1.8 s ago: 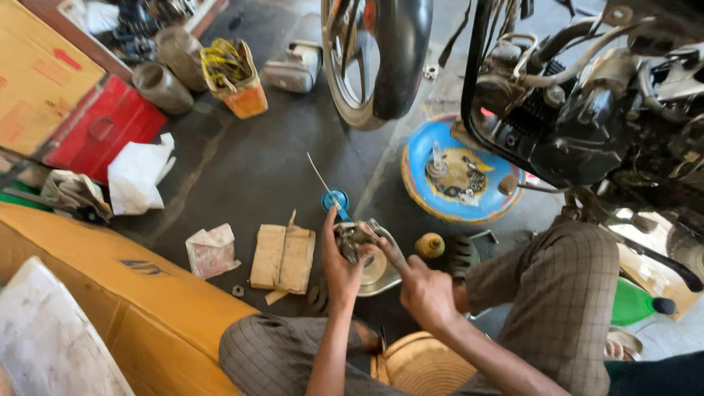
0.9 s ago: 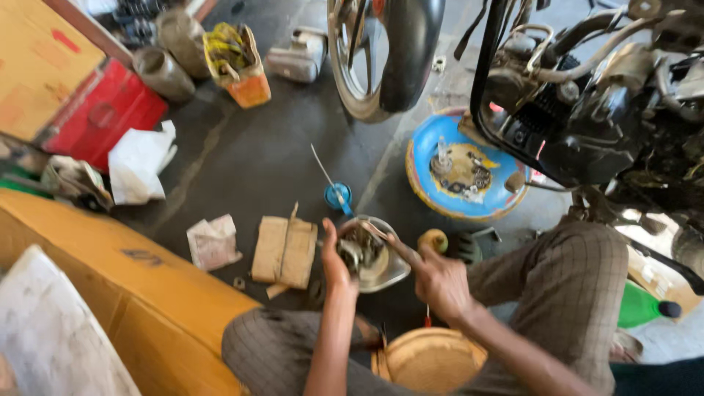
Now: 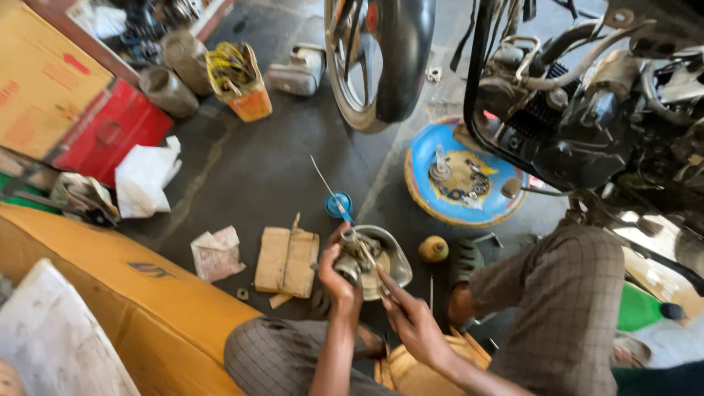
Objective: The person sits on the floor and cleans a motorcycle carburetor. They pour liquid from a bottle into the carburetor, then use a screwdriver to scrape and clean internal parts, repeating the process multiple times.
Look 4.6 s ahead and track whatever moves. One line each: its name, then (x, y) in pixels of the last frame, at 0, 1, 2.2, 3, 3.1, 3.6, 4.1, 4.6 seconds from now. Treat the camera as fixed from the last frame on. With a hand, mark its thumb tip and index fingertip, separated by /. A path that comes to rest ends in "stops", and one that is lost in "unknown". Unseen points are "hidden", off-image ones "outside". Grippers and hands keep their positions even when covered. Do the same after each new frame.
metal carburetor body: (353, 255) (394, 256) (351, 239) (373, 246) (373, 245) (379, 249) stops
old toothbrush: (375, 268) (417, 320) (386, 266) stops
yellowish plastic squeeze bottle: (433, 250) hidden (425, 237) (447, 213) (448, 213) (451, 220) (450, 223) (444, 231)
left hand: (336, 250)/(346, 229) (359, 234)/(404, 226) (327, 226)/(350, 219) (356, 225)/(360, 224) (350, 224)/(362, 224) (349, 227)/(372, 226) (356, 227)/(378, 227) (355, 226)/(373, 226)
right hand: (389, 302)/(384, 266) (426, 285)/(409, 275) (420, 236)/(435, 225) (433, 241)/(445, 207) (435, 242)/(448, 207) (437, 248)/(447, 213) (436, 253)/(449, 215) (430, 264)/(442, 222)

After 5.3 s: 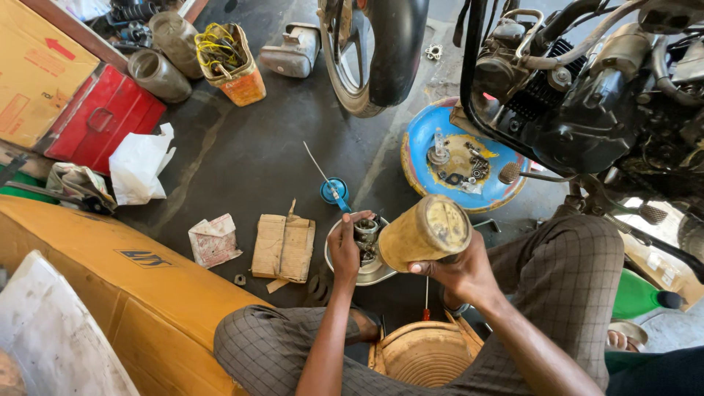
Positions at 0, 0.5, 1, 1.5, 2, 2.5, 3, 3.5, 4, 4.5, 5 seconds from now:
metal carburetor body: (367, 236) (363, 236) (364, 237) (365, 239) (361, 234) (351, 238) (324, 232) (315, 230) (318, 233) (323, 232) (336, 218)
yellowish plastic squeeze bottle: (425, 233) (433, 231) (432, 230) (439, 231) (433, 248) (444, 239) (423, 214) (386, 220) (384, 214) (419, 219) (419, 225)
left hand: (345, 215)/(367, 214) (337, 215)/(357, 211) (331, 214)/(359, 214) (351, 220)/(368, 223) (341, 216)/(360, 212) (329, 218)/(368, 214) (302, 224)/(321, 212) (292, 226)/(309, 214) (296, 226)/(314, 215) (302, 223)/(318, 213) (309, 214)/(324, 202)
right hand: (411, 269)/(423, 220) (414, 267)/(435, 214) (415, 264)/(436, 214) (419, 269)/(433, 220) (411, 277)/(436, 216) (417, 277)/(436, 215) (406, 238)/(434, 202) (371, 226)/(391, 209) (370, 220)/(389, 204) (412, 220)/(433, 212) (373, 244)/(373, 239)

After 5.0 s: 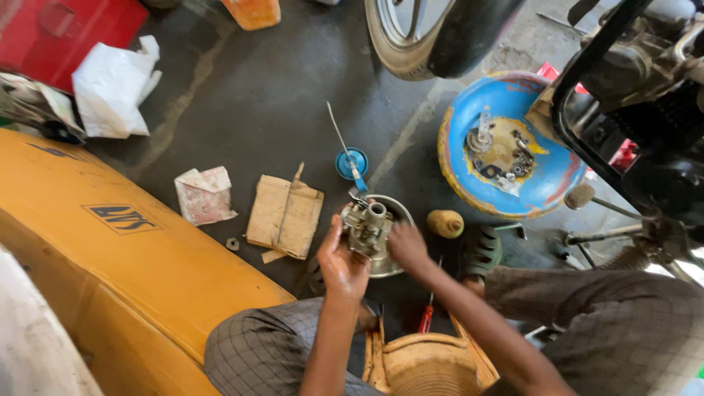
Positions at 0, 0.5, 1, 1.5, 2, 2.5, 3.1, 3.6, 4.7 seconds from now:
metal carburetor body: (366, 227) (359, 233) (379, 238) (364, 241) (368, 246) (367, 243) (367, 262) (383, 251) (360, 261)
old toothbrush: (385, 246) (385, 252) (411, 262) (380, 249) (376, 247) (380, 247) (379, 250) (347, 287) (394, 273)
left hand: (332, 217)/(352, 202) (329, 213)/(342, 200) (353, 228)/(369, 215) (352, 235)/(352, 226) (346, 235)/(346, 227) (317, 241)/(346, 231) (345, 251)/(363, 224) (359, 239)/(376, 228) (335, 242)/(348, 224)
right hand: (391, 238)/(391, 232) (382, 258)/(385, 235) (429, 334)/(425, 300) (394, 323)/(394, 285) (396, 331)/(397, 284) (404, 325)/(403, 282) (425, 292)/(407, 263) (372, 328)/(370, 302) (419, 322)/(420, 299)

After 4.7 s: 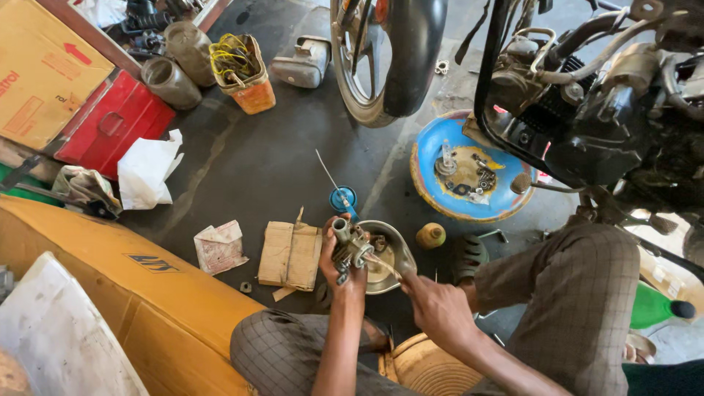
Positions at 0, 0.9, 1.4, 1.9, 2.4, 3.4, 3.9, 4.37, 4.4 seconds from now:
metal carburetor body: (351, 246) (345, 250) (339, 250) (345, 250) (344, 264) (346, 259) (335, 249) (356, 252) (354, 253)
old toothbrush: (386, 267) (366, 283) (364, 284) (370, 286) (365, 293) (375, 298) (394, 284) (377, 274) (375, 275)
left hand: (330, 233)/(338, 219) (323, 238)/(327, 227) (319, 240)/(325, 227) (325, 239)/(327, 227) (344, 249)/(342, 240) (333, 237)/(344, 231) (314, 236)/(330, 227) (336, 233)/(349, 230) (336, 234)/(350, 231)
right hand: (407, 290)/(404, 271) (382, 301)/(378, 288) (373, 309)/(368, 302) (376, 304)/(373, 300) (371, 308)/(367, 305) (382, 316)/(385, 330) (425, 317)/(416, 287) (392, 306)/(386, 273) (389, 305)/(384, 274)

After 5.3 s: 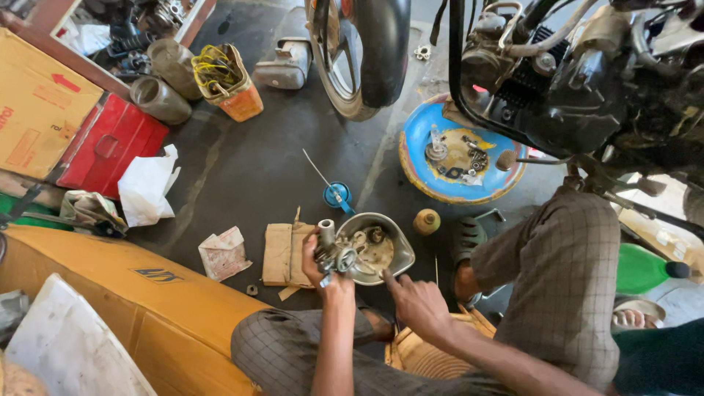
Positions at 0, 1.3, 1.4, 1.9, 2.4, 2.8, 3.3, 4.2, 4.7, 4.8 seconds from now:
metal carburetor body: (334, 252) (335, 251) (334, 251) (333, 252) (340, 265) (358, 265) (377, 257) (350, 244) (342, 249) (343, 248)
old toothbrush: (373, 267) (381, 260) (384, 272) (372, 282) (398, 257) (409, 289) (427, 280) (388, 270) (363, 289) (365, 287)
left hand: (306, 239)/(314, 229) (316, 236)/(328, 227) (316, 238)/(327, 228) (314, 238)/(325, 226) (320, 252)/(325, 234) (369, 263)/(363, 240) (337, 229)/(357, 208) (328, 230)/(339, 218) (319, 243)/(324, 226) (319, 240)/(324, 223)
right hand: (402, 300)/(386, 268) (413, 273)/(381, 259) (418, 282)/(379, 270) (394, 307)/(373, 282) (433, 287)/(411, 250) (437, 306)/(401, 286) (440, 284)/(428, 294) (440, 308)/(398, 268) (380, 308)/(367, 287) (380, 304)/(367, 286)

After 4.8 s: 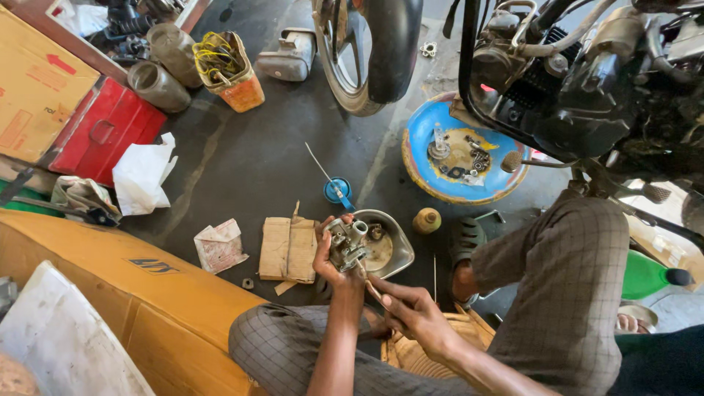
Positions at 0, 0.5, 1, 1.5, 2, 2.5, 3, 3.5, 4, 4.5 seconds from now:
metal carburetor body: (347, 244) (347, 242) (343, 243) (327, 245) (334, 247) (337, 248) (329, 248) (315, 249) (335, 244) (339, 245)
old toothbrush: (368, 285) (365, 284) (362, 280) (392, 274) (352, 288) (352, 288) (345, 288) (357, 283) stops
left hand: (322, 235)/(328, 219) (326, 231)/(333, 216) (322, 233)/(329, 218) (304, 234)/(319, 219) (302, 241)/(317, 224) (309, 238)/(324, 221) (305, 239)/(321, 222) (289, 236)/(307, 225) (321, 229)/(321, 225) (325, 229)/(324, 224)
right hand: (384, 302)/(370, 283) (383, 301)/(368, 282) (378, 305)/(363, 283) (422, 310)/(412, 276) (368, 312)/(354, 289) (371, 315)/(355, 285) (359, 314)/(347, 286) (403, 331)/(374, 292) (383, 313)/(366, 275) (384, 314)/(368, 278)

